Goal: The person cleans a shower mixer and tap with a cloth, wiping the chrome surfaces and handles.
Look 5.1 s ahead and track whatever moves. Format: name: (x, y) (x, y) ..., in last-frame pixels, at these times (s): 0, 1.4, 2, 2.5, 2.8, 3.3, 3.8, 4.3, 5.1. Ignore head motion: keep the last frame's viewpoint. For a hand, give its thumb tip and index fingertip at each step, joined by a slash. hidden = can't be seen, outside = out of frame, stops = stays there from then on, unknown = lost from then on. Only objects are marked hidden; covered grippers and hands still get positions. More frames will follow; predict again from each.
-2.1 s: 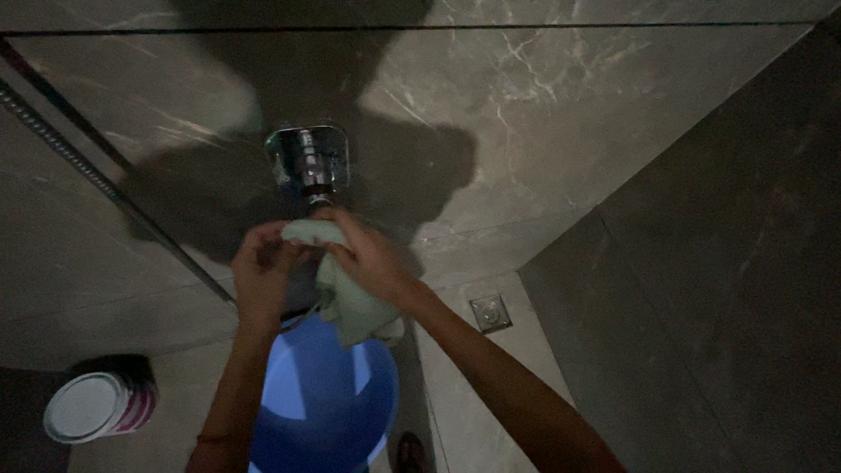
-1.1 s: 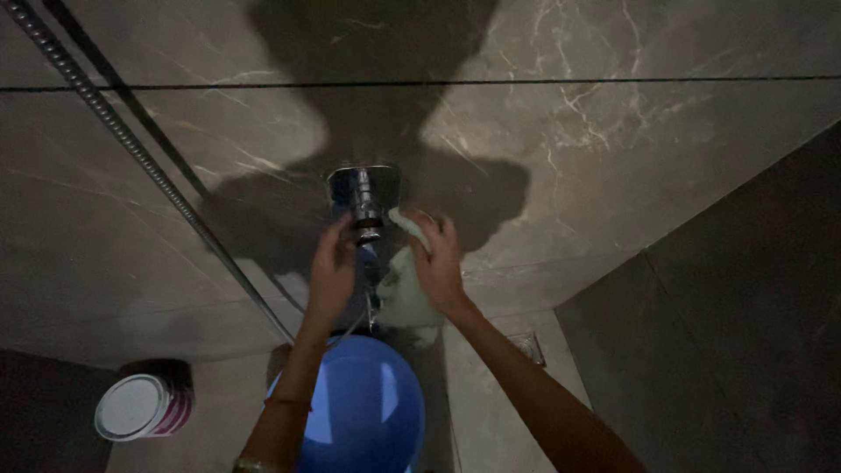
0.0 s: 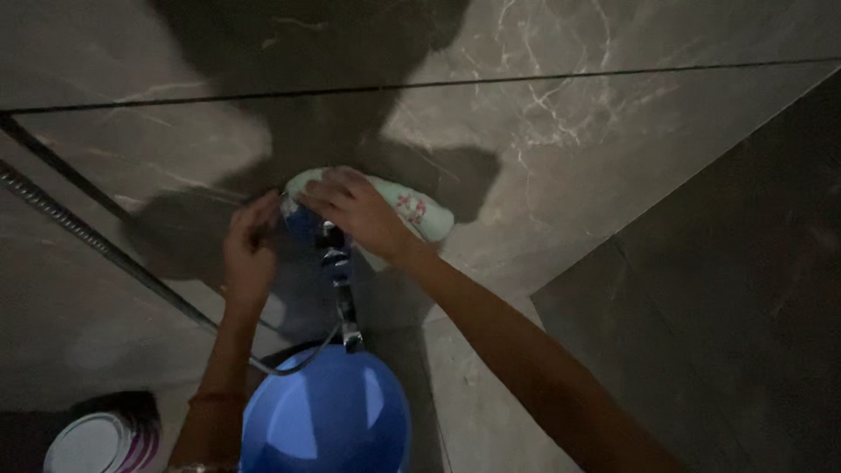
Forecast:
pale green cloth: (397, 212) (375, 263) (380, 261) (379, 262) (380, 260) (378, 253) (393, 258) (386, 247) (393, 254)
left hand: (264, 241)/(274, 195) (304, 247)/(276, 205) (312, 247)/(329, 209) (316, 229)/(331, 215) (318, 216)/(328, 206) (322, 218)/(331, 210) (250, 151)/(231, 110) (205, 197)/(225, 102) (204, 202)/(226, 104)
right hand: (330, 214)/(301, 194) (371, 242)/(346, 220) (368, 237)/(353, 221) (369, 234)/(347, 212) (376, 236)/(349, 216) (374, 229)/(346, 209) (380, 224)/(355, 212) (377, 207)/(352, 190) (382, 224)/(355, 201)

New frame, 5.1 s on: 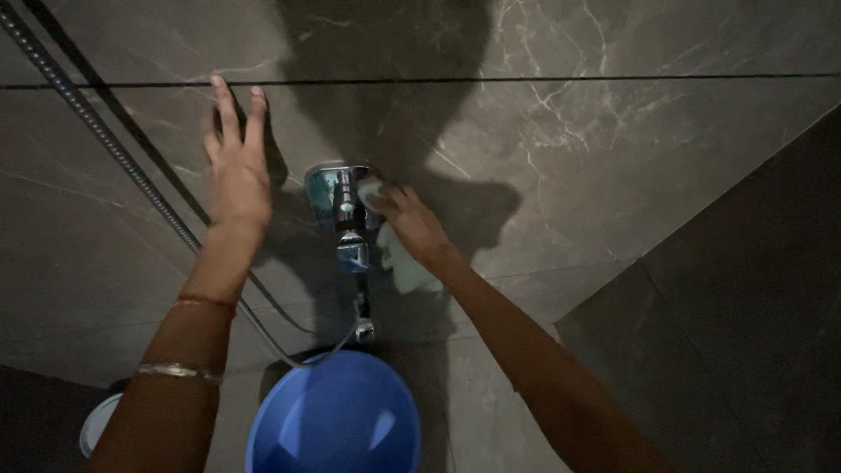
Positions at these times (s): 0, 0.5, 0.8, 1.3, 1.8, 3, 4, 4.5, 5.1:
pale green cloth: (401, 250) (409, 260) (395, 241) (392, 242) (396, 254) (382, 247) (381, 227) (392, 229) (389, 241)
left hand: (232, 182)/(260, 96) (239, 173)/(258, 91) (230, 171)/(251, 91) (230, 169)/(250, 90) (224, 173)/(250, 95) (232, 156)/(248, 111) (341, 195)/(322, 170) (358, 230)/(327, 177) (317, 222)/(284, 157)
right hand: (393, 220)/(369, 197) (383, 225)/(377, 213) (381, 214)/(362, 197) (390, 212)/(361, 193) (389, 230)/(364, 214) (377, 215)/(358, 190) (351, 196)/(327, 166) (369, 193)/(342, 169) (386, 213)/(362, 187)

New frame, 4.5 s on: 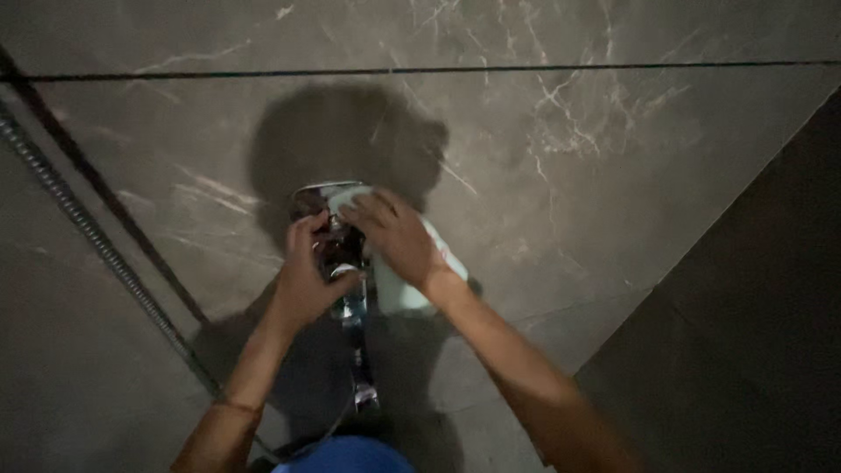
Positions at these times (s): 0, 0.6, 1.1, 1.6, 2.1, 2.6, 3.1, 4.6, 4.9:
pale green cloth: (401, 269) (395, 284) (396, 311) (387, 317) (385, 309) (389, 321) (397, 314) (390, 287) (387, 263)
left hand: (363, 273)/(324, 215) (313, 269)/(274, 195) (263, 268)/(277, 211) (272, 255)/(279, 207) (288, 261)/(275, 200) (244, 227)/(249, 171) (265, 224)/(242, 170) (266, 228)/(240, 158) (261, 214)/(245, 157)
right hand: (372, 231)/(343, 205) (390, 253)/(362, 225) (394, 281)/(361, 257) (382, 278)/(367, 245) (378, 274)/(365, 246) (379, 287)/(366, 261) (383, 278)/(366, 254) (351, 243)/(315, 231) (312, 234)/(280, 221)

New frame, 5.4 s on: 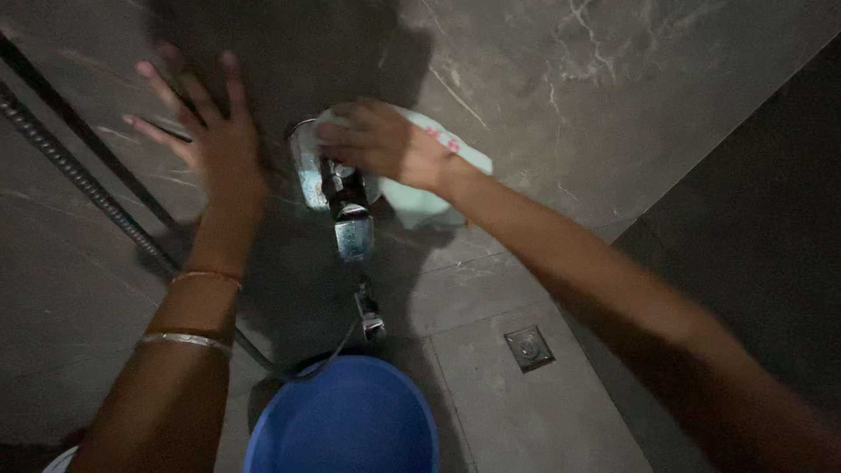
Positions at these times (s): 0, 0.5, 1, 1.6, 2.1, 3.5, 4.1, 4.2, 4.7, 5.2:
pale green cloth: (410, 177) (412, 187) (405, 203) (379, 223) (395, 298) (391, 268) (397, 257) (392, 257) (383, 278) (376, 277)
left hand: (273, 153)/(227, 73) (274, 168)/(231, 90) (232, 160)/(233, 108) (245, 161)/(238, 118) (242, 169)/(241, 118) (236, 147)/(229, 98) (230, 148)/(225, 114) (226, 150)/(227, 112) (247, 155)/(245, 116) (310, 184)/(273, 114)
right hand: (366, 153)/(324, 147) (374, 152)/(341, 142) (371, 165)/(345, 144) (327, 194)/(306, 180) (396, 276)/(375, 255) (355, 266)/(332, 253) (359, 238)/(334, 222) (349, 228)/(330, 210) (350, 252)/(344, 235) (353, 231)/(370, 209)

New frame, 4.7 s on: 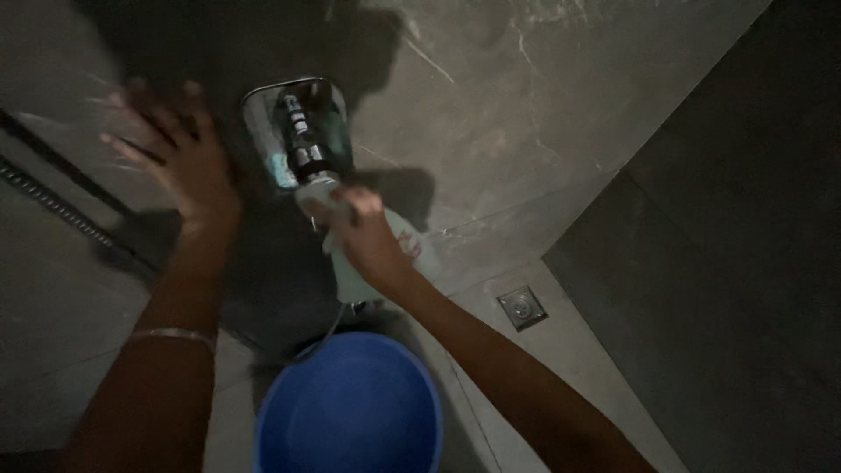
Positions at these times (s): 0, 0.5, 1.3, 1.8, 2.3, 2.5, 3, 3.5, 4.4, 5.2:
pale green cloth: (360, 252) (353, 252) (309, 242) (290, 228) (292, 233) (304, 243) (306, 245) (289, 247) (216, 187) (239, 355)
left hand: (196, 131)/(185, 85) (272, 159)/(219, 81) (261, 185)/(216, 98) (280, 155)/(285, 104) (301, 165)/(325, 119) (326, 160)/(328, 156) (300, 194)/(345, 162) (285, 174)/(320, 122) (168, 136)/(201, 113) (243, 258)/(251, 263)
right hand: (322, 228)/(314, 211) (324, 205)/(339, 180) (334, 196)/(352, 191) (344, 178)/(355, 176) (342, 185)/(361, 176) (357, 207)/(363, 206) (347, 224)/(358, 221) (319, 221)/(352, 209) (202, 133)/(228, 104) (261, 307)/(307, 276)

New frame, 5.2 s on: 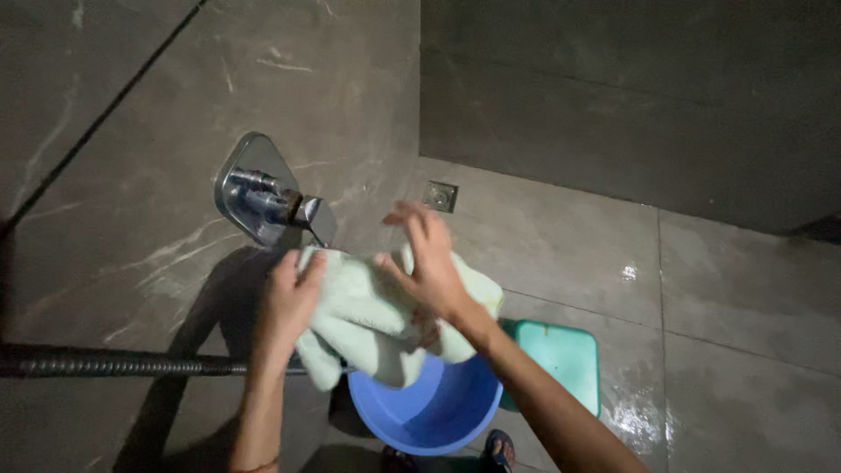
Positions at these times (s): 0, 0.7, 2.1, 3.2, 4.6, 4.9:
pale green cloth: (381, 313) (271, 218) (281, 242) (256, 237) (303, 212) (333, 241)
left hand: (321, 252)/(319, 259) (198, 156)/(191, 123) (254, 157)/(257, 99) (174, 95)/(220, 72) (146, 112)/(190, 97) (270, 199)/(286, 221)
right hand: (370, 268)/(390, 219) (195, 175)/(218, 125) (225, 203)/(256, 165) (229, 129)/(254, 106) (311, 223)/(267, 195) (308, 198)/(316, 161)

